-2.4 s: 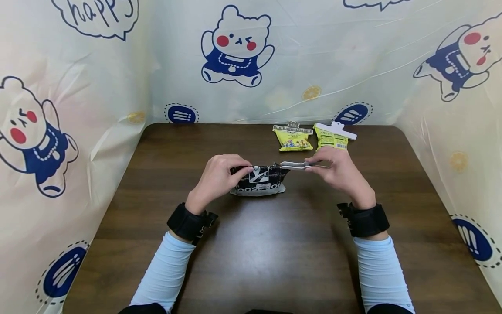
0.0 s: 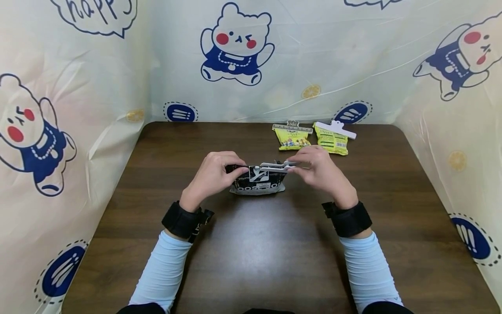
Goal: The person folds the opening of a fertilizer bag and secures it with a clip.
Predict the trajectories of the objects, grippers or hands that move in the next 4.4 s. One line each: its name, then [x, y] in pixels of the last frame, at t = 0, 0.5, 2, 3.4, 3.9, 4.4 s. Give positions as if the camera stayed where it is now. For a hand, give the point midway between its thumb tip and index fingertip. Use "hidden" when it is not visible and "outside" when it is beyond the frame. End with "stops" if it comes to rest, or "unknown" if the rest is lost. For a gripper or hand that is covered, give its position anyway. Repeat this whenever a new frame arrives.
white plastic bag clip: [285, 166] [282, 165] [278, 166] [273, 167] stops
left hand: [241, 169] [237, 169] [236, 171] [232, 171] [226, 171] [227, 171]
right hand: [281, 167] [276, 165] [272, 166] [266, 168] stops

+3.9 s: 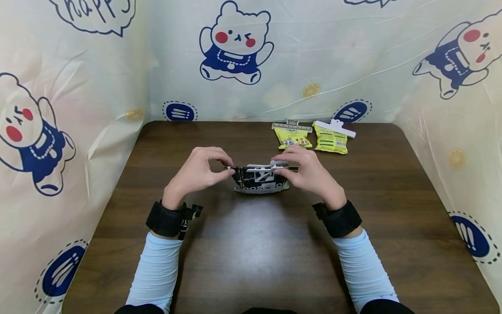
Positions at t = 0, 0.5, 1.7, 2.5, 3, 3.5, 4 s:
black and white fertilizer bag: [261, 179] [260, 179] [259, 180] [262, 178] [263, 174] stops
white plastic bag clip: [273, 166] [271, 166] [266, 166] [268, 164] [267, 156] [273, 149] [273, 157]
left hand: [226, 171] [227, 170] [228, 171] [228, 167] [235, 160] [249, 184] [249, 199]
right hand: [266, 168] [266, 168] [259, 168] [280, 170] [278, 161] [284, 159] [278, 167]

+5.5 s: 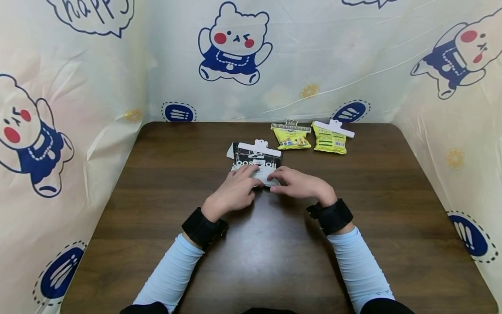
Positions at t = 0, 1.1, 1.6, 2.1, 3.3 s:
black and white fertilizer bag: [256, 164] [255, 163] [252, 156] [251, 155] [249, 150]
white plastic bag clip: [260, 148] [258, 147] [256, 140] [255, 139] [251, 132]
left hand: [250, 189] [249, 188] [246, 183] [250, 182] [254, 174]
right hand: [262, 186] [261, 188] [257, 182] [270, 177] [276, 185]

